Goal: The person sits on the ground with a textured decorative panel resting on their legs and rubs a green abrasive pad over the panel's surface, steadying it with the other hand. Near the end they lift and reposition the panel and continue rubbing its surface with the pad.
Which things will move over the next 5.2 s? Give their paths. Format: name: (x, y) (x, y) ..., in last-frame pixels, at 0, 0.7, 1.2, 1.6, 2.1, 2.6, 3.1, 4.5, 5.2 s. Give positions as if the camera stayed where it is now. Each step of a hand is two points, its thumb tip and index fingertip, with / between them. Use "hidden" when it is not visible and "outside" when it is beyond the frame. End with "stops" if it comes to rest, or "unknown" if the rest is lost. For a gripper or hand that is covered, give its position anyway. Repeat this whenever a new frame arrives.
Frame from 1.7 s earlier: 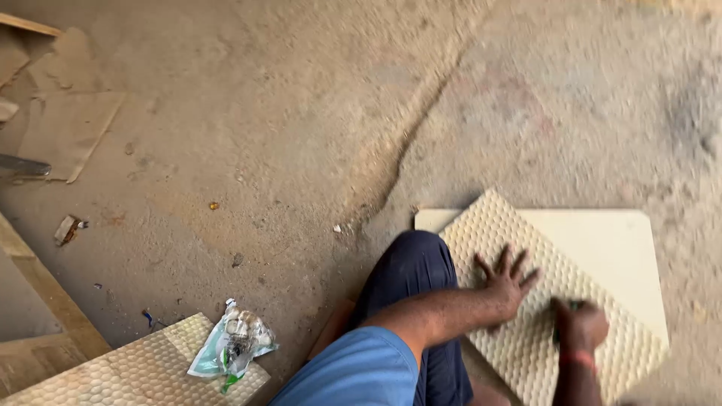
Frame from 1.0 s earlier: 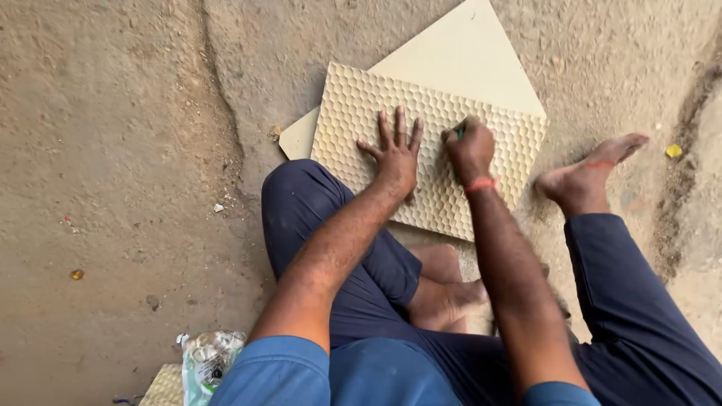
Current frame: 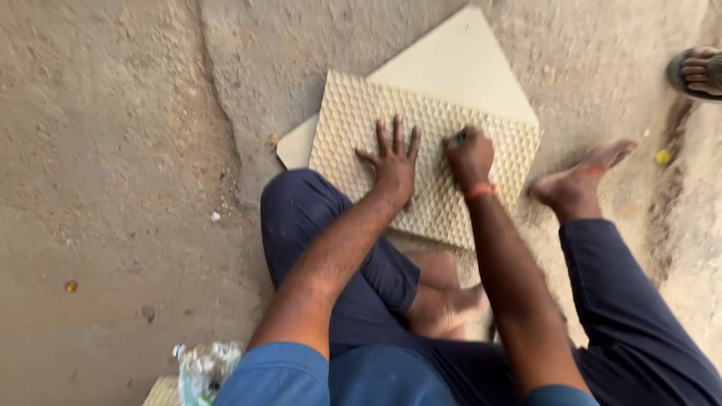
green abrasive pad: (457, 144) (456, 148) (457, 147) (457, 142) (456, 143) (456, 137) (454, 134) (457, 132) (459, 129)

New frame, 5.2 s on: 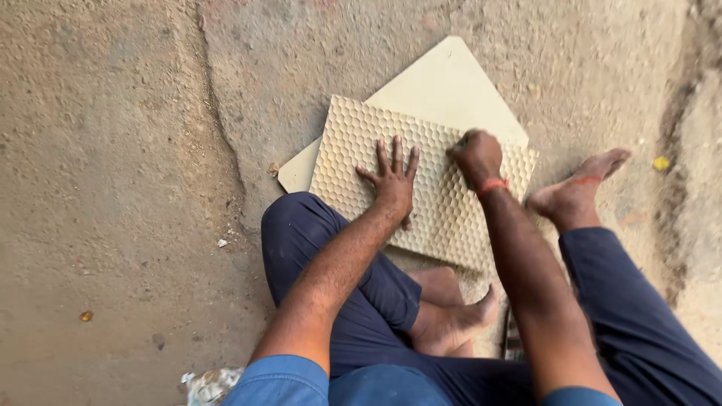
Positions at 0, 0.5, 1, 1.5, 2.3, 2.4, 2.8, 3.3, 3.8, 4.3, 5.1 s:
green abrasive pad: (461, 149) (462, 157) (460, 152) (454, 157) (437, 157) (439, 149) (435, 157) (439, 146) (436, 160) (436, 174) (442, 160)
left hand: (410, 230)/(414, 148) (410, 231)/(416, 149) (416, 233)/(419, 151) (410, 234)/(415, 154) (399, 229)/(397, 151) stops
right hand: (448, 152)/(458, 153) (447, 159)/(457, 159) (446, 151)/(458, 152) (440, 160)/(451, 164) (424, 149)/(436, 151) (424, 151)/(434, 152) (427, 154)/(437, 156) (429, 148)/(438, 151) (425, 154)/(437, 158) (428, 157)/(441, 162) (429, 147)/(443, 150)

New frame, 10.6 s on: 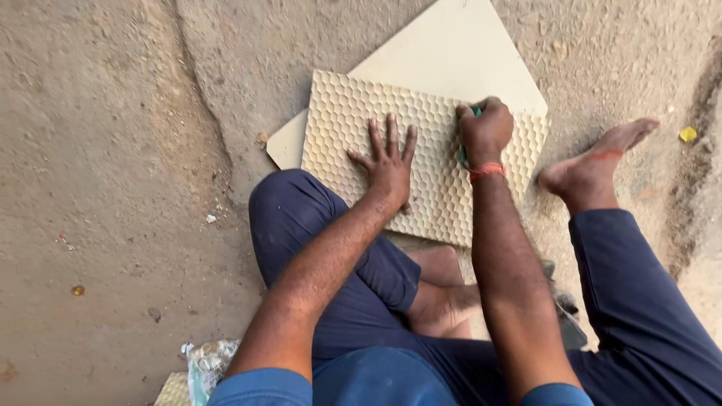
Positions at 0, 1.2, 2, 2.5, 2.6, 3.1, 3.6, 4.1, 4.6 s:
green abrasive pad: (468, 132) (484, 117) (486, 124) (478, 136) (478, 128) (481, 140) (478, 127) (488, 158) (479, 133)
left hand: (406, 210)/(411, 123) (411, 214)/(417, 125) (415, 214)/(421, 124) (413, 214)/(419, 126) (416, 213)/(420, 125) (413, 215)/(421, 129) (418, 222)/(425, 133) (419, 213)/(424, 123) (418, 213)/(423, 122)
right hand: (459, 106)/(474, 112) (467, 113)/(483, 111) (471, 109)/(486, 115) (464, 121)/(481, 126) (465, 115)/(482, 122) (466, 120)/(483, 125) (467, 119)/(481, 122) (472, 137)/(484, 142) (460, 124)/(475, 128)

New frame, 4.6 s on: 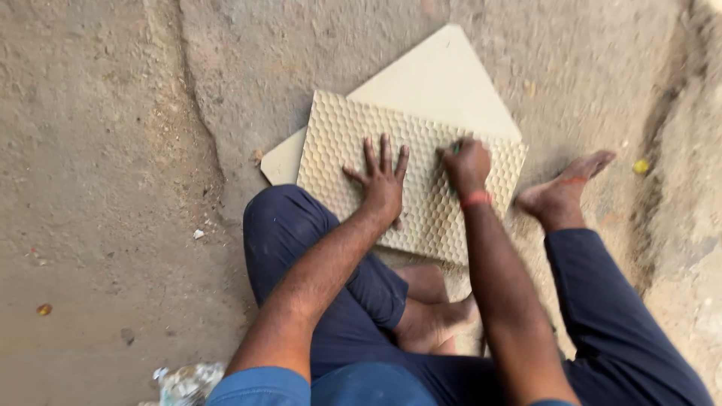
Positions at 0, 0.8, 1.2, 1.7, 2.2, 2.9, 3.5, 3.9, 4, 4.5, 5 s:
honeycomb-textured wooden panel: (407, 177) (409, 173) (411, 166) (408, 169) (409, 170) (410, 177) (414, 161) (418, 172) (420, 170) (477, 99) (474, 92)
green abrasive pad: (453, 155) (456, 171) (454, 162) (460, 164) (458, 162) (471, 190) (486, 227) (502, 227) (507, 222) outside outside
left hand: (400, 227)/(404, 143) (402, 225)/(405, 140) (401, 221)/(404, 138) (401, 223)/(405, 138) (400, 222)/(406, 137) (405, 223)/(406, 136) (408, 237)/(416, 165) (392, 232)/(429, 191) (393, 232)/(432, 191) (457, 94)/(482, 76) (460, 80)/(476, 20)
right hand: (437, 146)/(450, 150) (442, 150)/(452, 156) (442, 149)/(456, 152) (446, 145)/(460, 150) (449, 146)/(460, 149) (462, 162)/(473, 162) (487, 200)/(492, 204) (500, 202)/(503, 205) (507, 201)/(508, 198) outside outside

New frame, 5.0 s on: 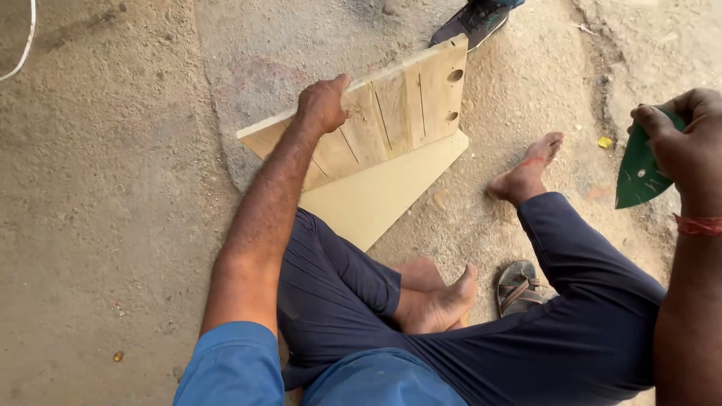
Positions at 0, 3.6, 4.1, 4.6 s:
honeycomb-textured wooden panel: (363, 122) (371, 184) (371, 189) (367, 179)
green abrasive pad: (644, 164) hidden hidden (631, 208)
left hand: (348, 116)/(343, 79) (373, 184)/(349, 160) (397, 232)/(370, 198) (407, 272)/(396, 229)

